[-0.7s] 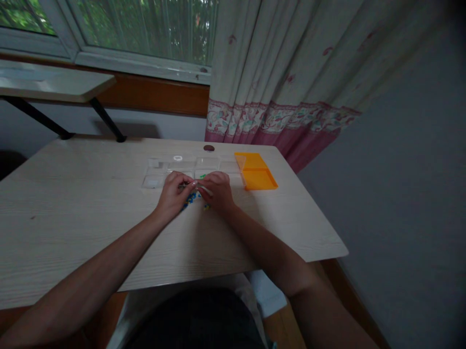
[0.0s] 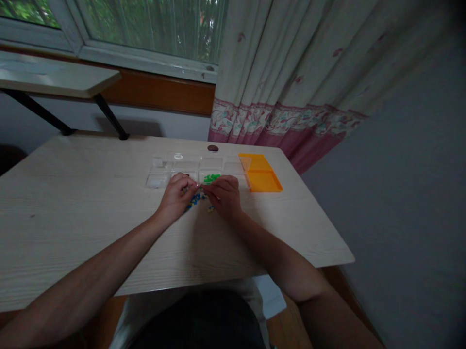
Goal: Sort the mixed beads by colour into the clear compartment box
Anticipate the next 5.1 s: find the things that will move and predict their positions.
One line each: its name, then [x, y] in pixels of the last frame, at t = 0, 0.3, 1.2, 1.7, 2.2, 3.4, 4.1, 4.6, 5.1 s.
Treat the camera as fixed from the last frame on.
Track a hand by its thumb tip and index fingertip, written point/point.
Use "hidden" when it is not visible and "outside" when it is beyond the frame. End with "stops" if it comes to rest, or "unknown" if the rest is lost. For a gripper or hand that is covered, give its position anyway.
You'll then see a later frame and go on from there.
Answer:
small green bead: [200, 186] [205, 183] [219, 175] [218, 176] [217, 175] hidden hidden hidden hidden
small green bead: hidden hidden hidden hidden hidden [199, 184] [207, 182] [220, 175] [221, 175]
left hand: [198, 185]/[197, 189] [196, 183]/[199, 186] [208, 203]/[215, 200] [207, 203]/[210, 201] [208, 204]/[209, 200] [199, 181]/[198, 190] [197, 180]/[195, 189] [181, 171]/[183, 180] [179, 166]/[181, 173]
right hand: [204, 190]/[200, 188] [209, 185]/[206, 183] [219, 175]/[218, 176] [218, 175]/[217, 176] [218, 175]/[218, 176] [204, 191]/[197, 185] [210, 183]/[207, 182] [222, 175]/[220, 175] [224, 173]/[222, 173]

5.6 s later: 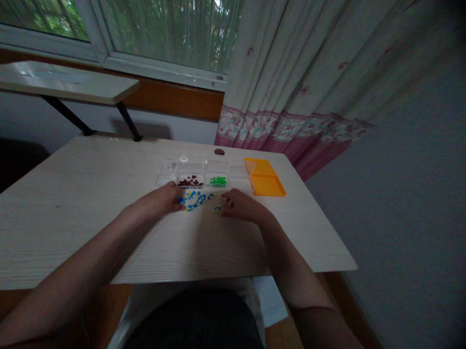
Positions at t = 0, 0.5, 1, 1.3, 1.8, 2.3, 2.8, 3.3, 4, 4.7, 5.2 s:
left hand: [183, 206]/[185, 200] [189, 205]/[194, 196] [186, 194]/[191, 192] [189, 197]/[196, 195] [191, 198]/[200, 196] [190, 213]/[195, 195] [197, 209]/[202, 195] [189, 202]/[196, 194] [189, 198]/[195, 193] [196, 210]/[201, 195] [195, 212]/[200, 200]
right hand: [221, 215]/[220, 204] [210, 208]/[207, 201] [213, 195]/[208, 192] [207, 197]/[202, 195] [207, 197]/[199, 192] [213, 215]/[207, 195] [210, 206]/[204, 196] [207, 202]/[203, 194] [207, 201]/[204, 193] [208, 208]/[204, 195] [209, 204]/[205, 203]

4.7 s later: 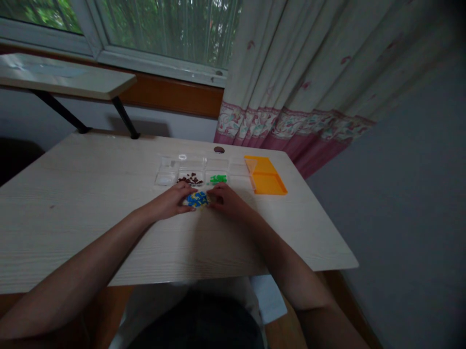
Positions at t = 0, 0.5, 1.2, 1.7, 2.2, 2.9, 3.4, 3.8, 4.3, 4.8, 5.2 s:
small blue bead: hidden hidden hidden hidden [237, 174] [236, 178] [233, 177] [231, 178] [230, 178] [232, 181] [235, 184]
left hand: [196, 209]/[201, 194] [195, 211]/[200, 198] [192, 209]/[193, 203] [198, 207]/[198, 201] [196, 204]/[197, 202] [191, 194]/[193, 194] [189, 208]/[186, 205] [192, 204]/[188, 203] [197, 204]/[196, 202] [197, 199]/[195, 199] [198, 200]/[194, 200]
right hand: [208, 207]/[204, 194] [209, 203]/[206, 202] [201, 207]/[199, 206] [206, 199]/[204, 199] [239, 172]/[238, 174] [238, 177]/[237, 177] [235, 176]/[234, 177] [233, 177]/[232, 178] [230, 177]/[230, 179] [220, 185]/[219, 186] [204, 202]/[203, 201]

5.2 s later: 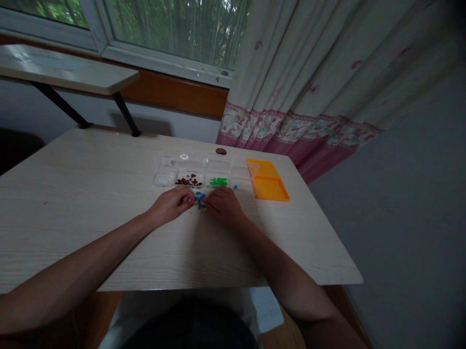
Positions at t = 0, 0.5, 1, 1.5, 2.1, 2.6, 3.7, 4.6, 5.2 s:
small blue bead: hidden hidden [201, 198] [214, 188] [236, 181] [238, 184] hidden hidden hidden
small blue bead: hidden hidden hidden hidden hidden hidden hidden [199, 194] [236, 183]
left hand: [197, 202]/[192, 203] [199, 198]/[191, 204] [197, 198]/[196, 201] [197, 212]/[194, 205] [195, 201]/[197, 195] [195, 201]/[196, 196] [195, 200]/[195, 196] [199, 196]/[195, 198] [191, 190]/[191, 191]
right hand: [203, 204]/[202, 204] [202, 203]/[199, 199] [202, 203]/[201, 202] [215, 188]/[214, 188] [240, 180]/[239, 181] [240, 183]/[240, 184] [226, 184]/[225, 185] [202, 200]/[201, 197] [239, 182]/[239, 182]

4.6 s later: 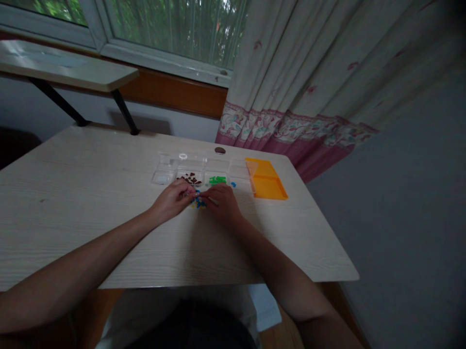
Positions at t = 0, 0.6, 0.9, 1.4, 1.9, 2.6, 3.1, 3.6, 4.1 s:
small blue bead: [198, 193] [235, 182] [236, 183] hidden hidden hidden hidden hidden hidden
small blue bead: hidden hidden hidden hidden hidden [196, 192] [197, 193] [198, 193] [206, 192]
left hand: [198, 194]/[195, 196] [190, 188]/[190, 190] [188, 190]/[188, 192] [184, 194]/[189, 194] [191, 201]/[190, 200] [196, 196]/[192, 197] stops
right hand: [201, 198]/[200, 196] [238, 181]/[237, 181] [238, 183]/[238, 183] [239, 180]/[237, 180] [226, 184]/[224, 185] [202, 201]/[199, 194] [201, 201]/[199, 195] [203, 199]/[202, 198] [207, 195]/[206, 192]

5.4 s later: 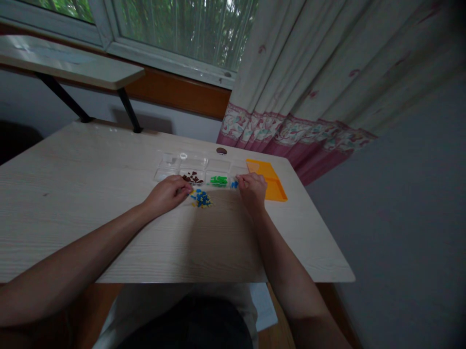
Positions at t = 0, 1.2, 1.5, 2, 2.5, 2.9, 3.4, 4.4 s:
small blue bead: hidden hidden [198, 191] [200, 193] [219, 182] [238, 181] [236, 181] hidden
right hand: [239, 176]/[238, 179] [215, 188]/[214, 189] [204, 196]/[201, 190] [201, 196]/[200, 194] [220, 184]/[219, 184] [241, 178]/[239, 181] [238, 179]/[237, 182] [223, 182]/[224, 188]

